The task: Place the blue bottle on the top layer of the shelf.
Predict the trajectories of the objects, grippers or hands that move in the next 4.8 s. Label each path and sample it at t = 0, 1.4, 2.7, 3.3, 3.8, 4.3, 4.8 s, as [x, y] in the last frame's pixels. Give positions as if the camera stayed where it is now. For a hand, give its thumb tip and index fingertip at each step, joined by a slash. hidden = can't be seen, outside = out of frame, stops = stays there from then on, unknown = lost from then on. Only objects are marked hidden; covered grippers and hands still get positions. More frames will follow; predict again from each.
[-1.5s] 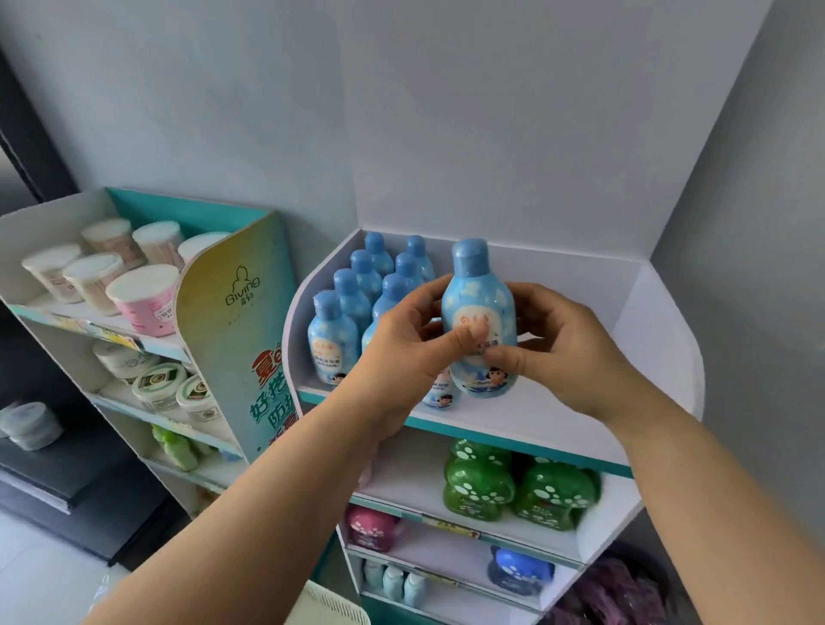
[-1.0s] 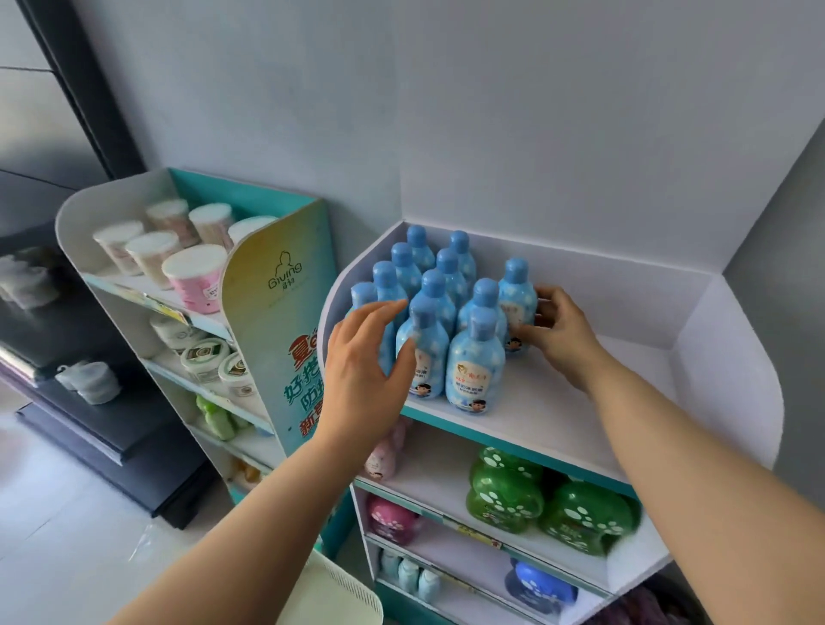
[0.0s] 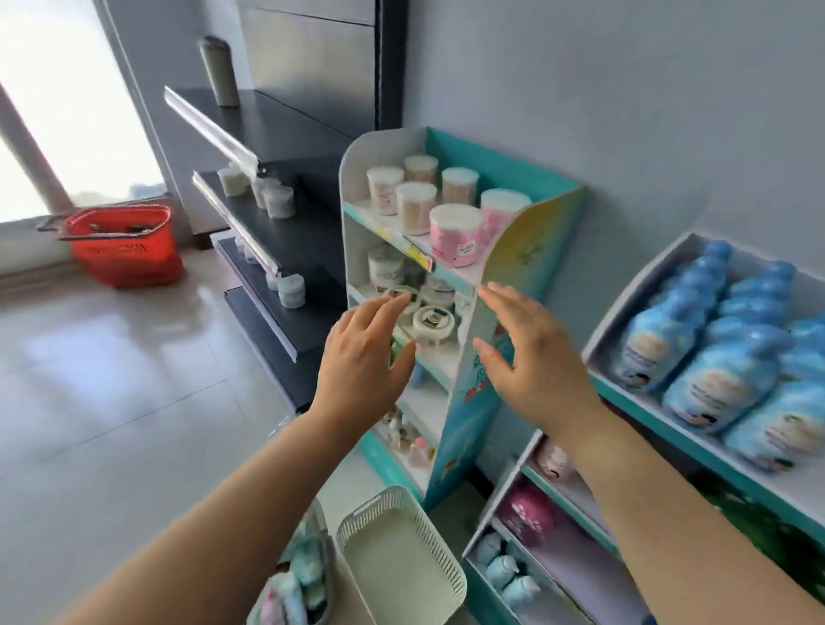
blue baby wash bottle with cartoon label: hidden [203, 585] [215, 583] [236, 564] [244, 514] [235, 447] [280, 359]
blue baby wash bottle with cartoon label: hidden [227, 557] [225, 552] [257, 546] [274, 519] [281, 440] [328, 355]
left hand: [412, 344]/[405, 298] [199, 604]/[194, 584] [214, 593]/[198, 594] [218, 574]/[239, 546] [248, 508]/[247, 500] [234, 435]/[243, 434] [287, 339]/[295, 345]
right hand: [478, 342]/[479, 291] [258, 567]/[253, 544] [232, 566]/[232, 542] [263, 545]/[258, 536] [271, 526]/[277, 506] [287, 434]/[290, 423] [334, 346]/[366, 350]

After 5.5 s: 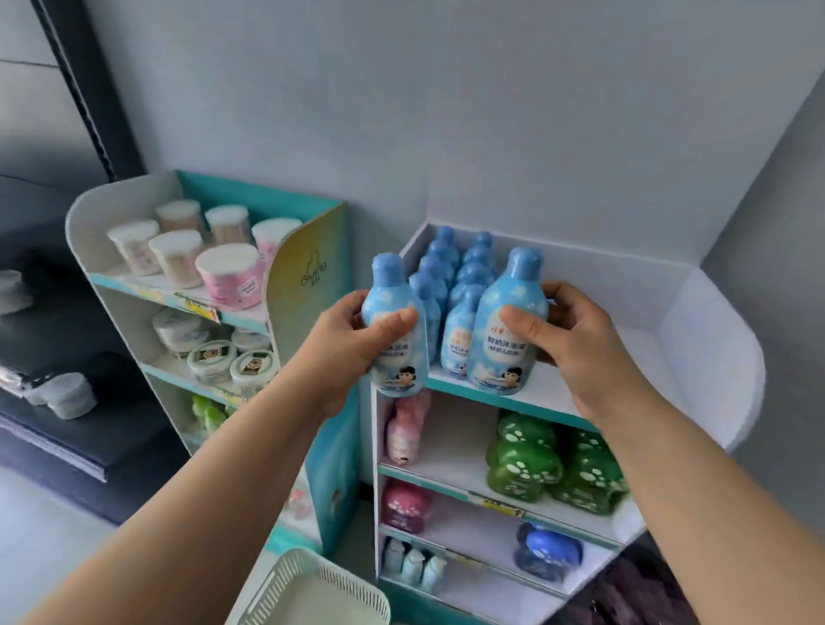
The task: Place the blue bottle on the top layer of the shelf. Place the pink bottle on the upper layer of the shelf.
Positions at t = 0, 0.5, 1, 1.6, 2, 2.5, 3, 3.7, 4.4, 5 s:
blue baby wash bottle with cartoon label: [394, 326] [488, 246] [487, 232] [512, 219] [605, 286] [571, 352] [576, 342] stops
blue baby wash bottle with cartoon label: [508, 322] [592, 264] [528, 257] [530, 255] [530, 255] [530, 255] [530, 255] hidden hidden hidden
left hand: [412, 315]/[404, 304] [521, 230]/[494, 226] [519, 216]/[491, 214] [548, 205]/[519, 203] [633, 229]/[601, 207] [522, 297]/[512, 266] [403, 349]/[379, 299] outside outside outside
right hand: [507, 316]/[514, 296] [582, 259]/[595, 246] [528, 273]/[533, 261] [557, 267]/[557, 253] [605, 308]/[614, 273] [573, 377]/[579, 330] [452, 337]/[448, 271] [37, 619]/[44, 564] outside outside

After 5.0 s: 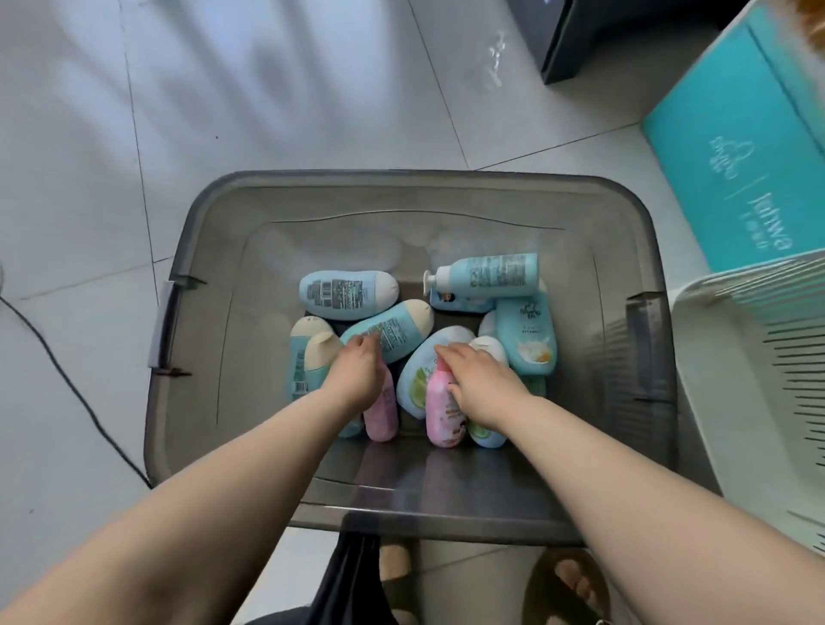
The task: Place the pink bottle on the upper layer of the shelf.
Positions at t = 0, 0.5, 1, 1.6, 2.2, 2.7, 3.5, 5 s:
pink bottle: [382, 410] [380, 400] [702, 520] hidden hidden hidden hidden hidden
pink bottle: [443, 407] [450, 399] outside hidden hidden hidden hidden hidden
left hand: [377, 356]/[374, 338] [391, 360]/[394, 355] [675, 296]/[702, 198] unknown
right hand: [450, 381]/[437, 341] [458, 379]/[457, 361] outside unknown

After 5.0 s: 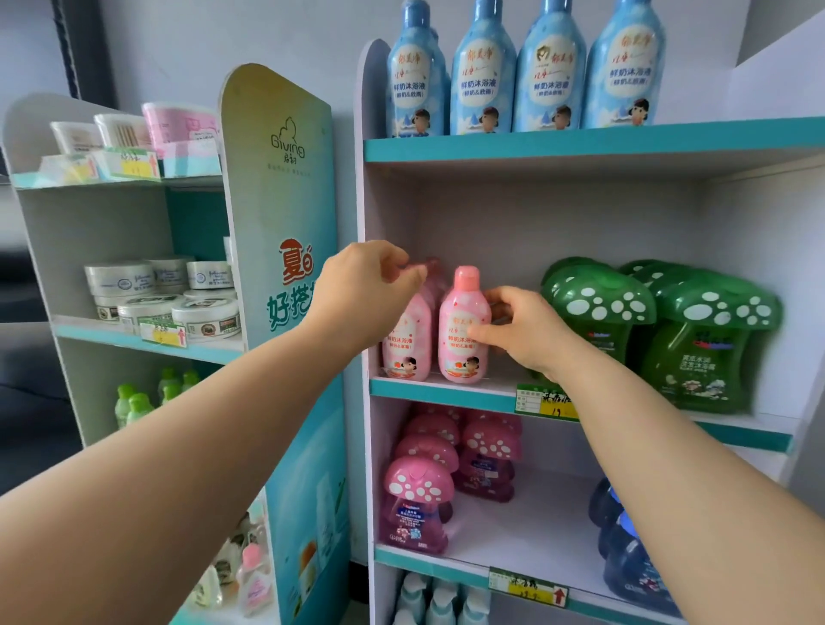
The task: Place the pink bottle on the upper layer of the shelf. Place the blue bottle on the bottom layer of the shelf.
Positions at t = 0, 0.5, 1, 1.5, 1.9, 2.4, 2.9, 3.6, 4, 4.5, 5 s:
left hand: [424, 257]/[408, 254] [377, 329]/[364, 298] outside outside outside outside outside outside outside outside outside
right hand: [466, 330]/[470, 300] [429, 320]/[439, 260] outside outside outside outside outside outside outside outside outside

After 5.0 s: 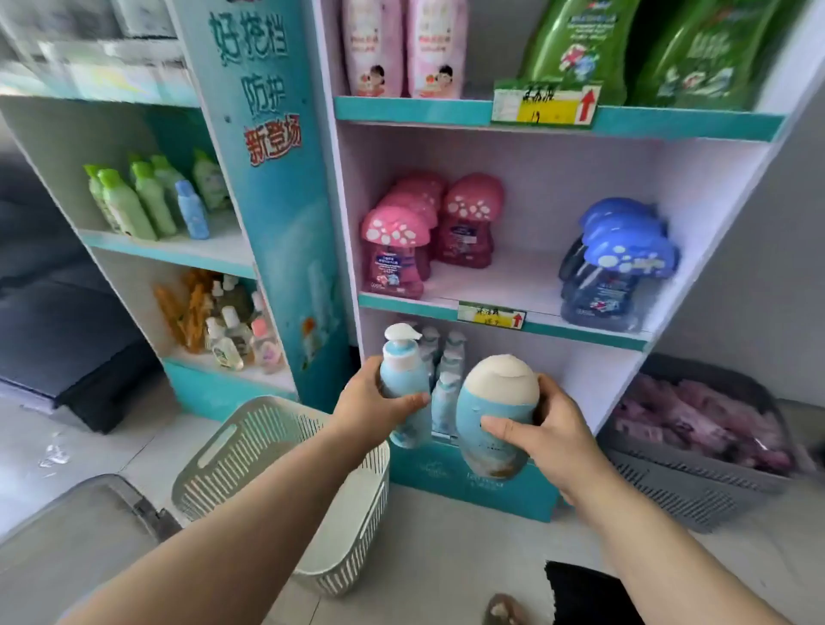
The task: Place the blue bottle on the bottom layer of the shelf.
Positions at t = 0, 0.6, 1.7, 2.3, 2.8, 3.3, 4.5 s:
teal pump bottle: [405, 384] [480, 393] [478, 377] [473, 387] [473, 402] [473, 398] [475, 357]
teal oval bottle with cream cap: [496, 415] [543, 437] [504, 408] [432, 415] [429, 414] [436, 416] [491, 399]
left hand: [428, 398]/[404, 370] [494, 402]/[474, 388] [504, 429]/[487, 397] [447, 431]/[426, 415] [442, 433]/[424, 413] [448, 435]/[432, 414] [474, 424]/[459, 387]
right hand: [482, 424]/[503, 387] [533, 443]/[550, 416] [499, 414]/[511, 390] [459, 390]/[474, 397] [460, 426]/[478, 401] [460, 422]/[477, 393] [492, 413]/[500, 385]

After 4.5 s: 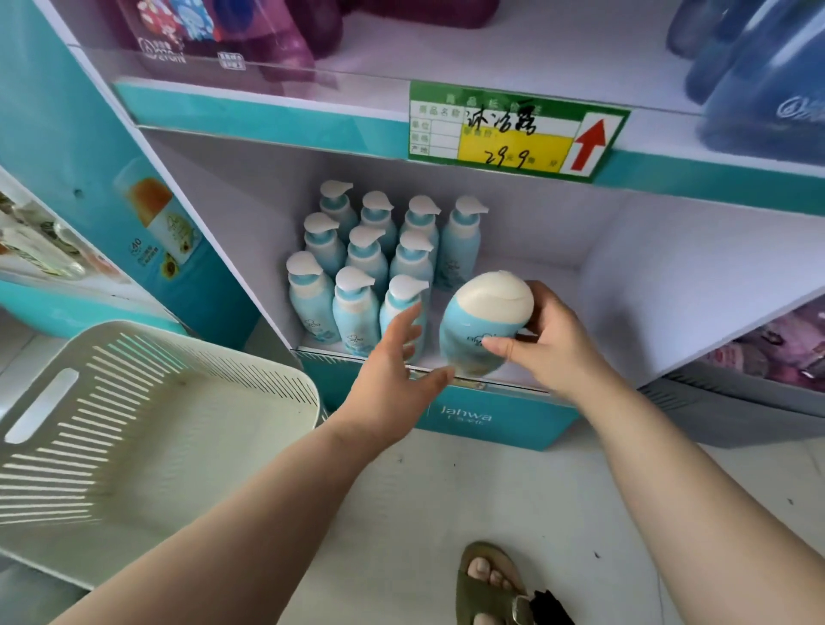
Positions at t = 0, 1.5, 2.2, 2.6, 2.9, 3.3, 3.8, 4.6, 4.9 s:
teal oval bottle with cream cap: [483, 323] [503, 343] stops
teal oval bottle with cream cap: hidden hidden outside outside outside outside hidden [254, 485] [310, 432]
pale blue bottle with green leaf label: hidden outside outside outside outside outside outside [601, 367] [590, 307]
left hand: [453, 368]/[426, 302] outside outside outside outside outside outside [290, 407]/[258, 348] [333, 388]/[308, 346]
right hand: [483, 345]/[500, 297] outside outside outside outside outside outside [606, 359]/[621, 279] [605, 320]/[614, 249]

